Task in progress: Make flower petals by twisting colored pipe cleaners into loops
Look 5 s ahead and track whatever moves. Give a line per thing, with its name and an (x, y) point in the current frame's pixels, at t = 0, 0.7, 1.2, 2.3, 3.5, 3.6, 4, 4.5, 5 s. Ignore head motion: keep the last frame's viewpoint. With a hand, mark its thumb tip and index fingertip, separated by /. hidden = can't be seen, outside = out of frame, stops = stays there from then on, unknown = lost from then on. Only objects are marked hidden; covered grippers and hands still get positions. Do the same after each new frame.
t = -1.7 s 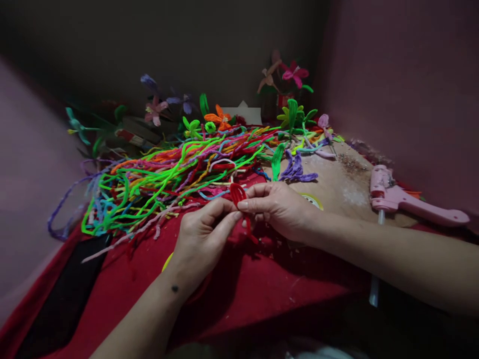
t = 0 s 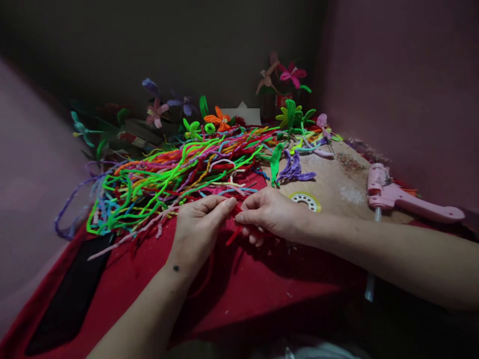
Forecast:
red pipe cleaner looped into a petal: (236, 211) (235, 208) (239, 205) (241, 193) (251, 183) (247, 189) (242, 192) stops
left hand: (237, 203)/(239, 212) (236, 200)/(236, 205) (242, 207)/(242, 209) (229, 196)/(229, 202) (247, 205)/(244, 206) (246, 203)/(240, 198) (244, 203)/(236, 198) (244, 205)/(238, 213) (242, 205)/(235, 214)
right hand: (235, 220)/(245, 227) (233, 216)/(244, 219) (235, 224)/(244, 228) (235, 200)/(243, 203) (239, 193)/(248, 196) (239, 197)/(247, 200) (242, 202)/(245, 203) (240, 186)/(244, 201) (242, 177)/(248, 198)

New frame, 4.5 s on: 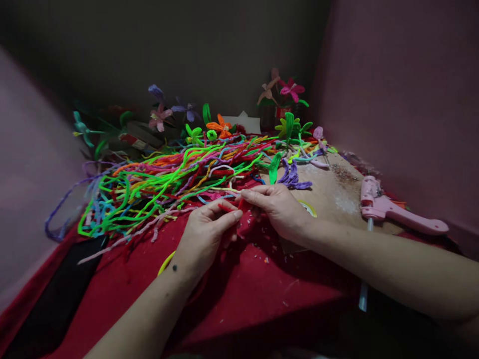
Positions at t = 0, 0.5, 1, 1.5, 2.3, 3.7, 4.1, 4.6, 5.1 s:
red pipe cleaner looped into a petal: (244, 203) (244, 201) (243, 199) (243, 203) (242, 204) (240, 208) (247, 193) stops
left hand: (244, 212)/(238, 219) (242, 211)/(234, 220) (239, 212)/(235, 217) (237, 210)/(237, 220) (234, 210)/(238, 221) (235, 213)/(243, 235) (236, 215)/(237, 216) (245, 224)/(244, 237) (250, 221)/(247, 232)
right hand: (241, 193)/(244, 208) (243, 185)/(248, 205) (237, 211)/(242, 213) (239, 214)/(241, 217) (238, 213)/(241, 218) (238, 220)/(241, 226) (241, 202)/(247, 208) (237, 204)/(249, 211) (240, 195)/(243, 206)

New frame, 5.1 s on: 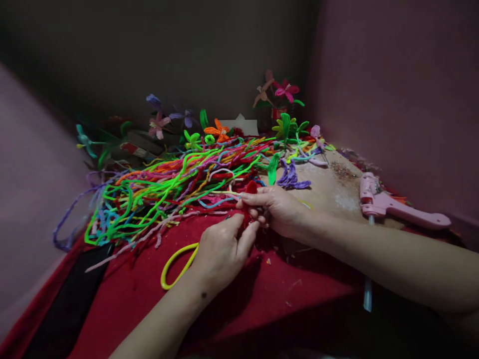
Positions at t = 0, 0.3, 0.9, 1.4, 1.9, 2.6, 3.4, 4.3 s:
red pipe cleaner looped into a petal: (249, 192) (247, 205) (249, 203) (241, 206) (241, 205) (235, 208) (230, 195) (295, 187)
left hand: (250, 222)/(248, 234) (250, 219)/(251, 239) (246, 217)/(247, 228) (244, 214)/(241, 220) (237, 214)/(238, 216) (235, 212)/(233, 219) (228, 206)/(226, 212) (268, 195)/(263, 196)
right hand: (239, 198)/(242, 209) (238, 197)/(240, 207) (250, 179)/(242, 192) (239, 196)/(237, 209) (242, 211)/(243, 214) (238, 203)/(245, 216) (244, 185)/(245, 203) (231, 265)/(245, 263)

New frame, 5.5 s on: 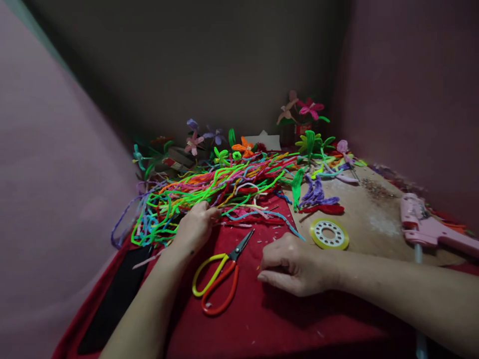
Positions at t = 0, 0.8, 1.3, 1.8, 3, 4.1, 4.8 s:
long red pipe cleaner: (224, 204) (255, 239) (274, 219) (272, 202) (270, 201) (282, 195) (284, 218)
left hand: (217, 217)/(219, 220) (210, 223)/(211, 226) (239, 231)/(240, 235) (220, 217)/(222, 218) (256, 235)/(261, 230) (239, 226)/(240, 228) (258, 237)/(254, 258)
right hand: (263, 279)/(273, 282) (256, 250)/(245, 249) (258, 231)/(249, 231) (264, 218)/(265, 225) (266, 220)/(265, 227) (270, 207)/(266, 214) (261, 231)/(259, 232)

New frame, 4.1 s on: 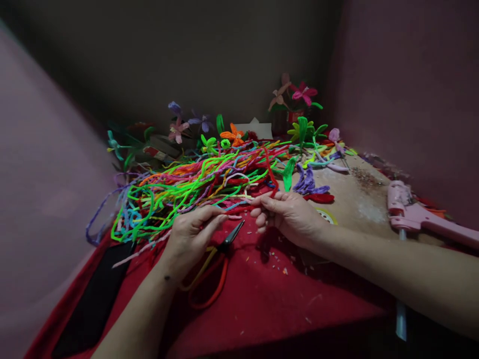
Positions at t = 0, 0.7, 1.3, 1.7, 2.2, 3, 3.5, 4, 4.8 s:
long red pipe cleaner: (272, 184) (274, 208) (276, 202) (284, 193) (284, 191) (281, 193) (279, 189) stops
scissors with yellow and red handles: (218, 255) (218, 255) (218, 255) (218, 256) (187, 256) (230, 266) (234, 263) (234, 264) (234, 268)
left hand: (226, 218)/(228, 220) (246, 229)/(242, 251) (247, 232)/(244, 249) (212, 267)/(209, 261) (198, 275)/(188, 247) (206, 285)/(221, 252) (215, 279)/(227, 249) (213, 282)/(228, 250) (210, 287)/(227, 256)
right hand: (259, 197)/(255, 204) (250, 222)/(247, 224) (251, 224)/(254, 227) (252, 214)/(258, 221) (255, 207)/(258, 213) (254, 211)/(256, 216) (253, 212)/(257, 218) (252, 212)/(259, 219) (252, 213)/(259, 221)

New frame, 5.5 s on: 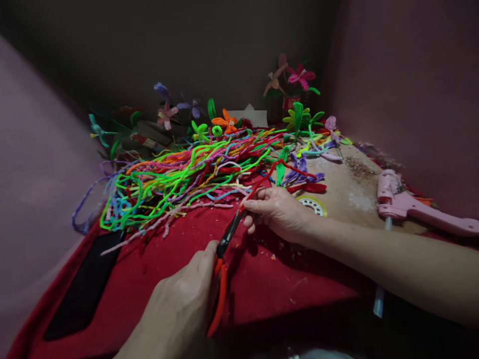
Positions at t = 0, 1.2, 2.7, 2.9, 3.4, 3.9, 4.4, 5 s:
long red pipe cleaner: (264, 177) (266, 180) (269, 177) (266, 183) (259, 176) (265, 191) (269, 197) (269, 196)
scissors with yellow and red handles: (222, 258) (227, 259) (199, 249) (160, 262) stops
left hand: (206, 281)/(222, 247) (214, 274)/(227, 245) (180, 257)/(193, 235) (209, 232)/(209, 214) (231, 231)/(234, 240) (229, 231)/(233, 227) (226, 232)/(234, 223) (216, 230)/(228, 221)
right hand: (239, 204)/(248, 209) (240, 206)/(245, 210) (243, 199)/(247, 206) (241, 208)/(246, 215) (244, 196)/(252, 207) (239, 211)/(243, 215) (236, 222)/(240, 222) (236, 219)/(241, 221)

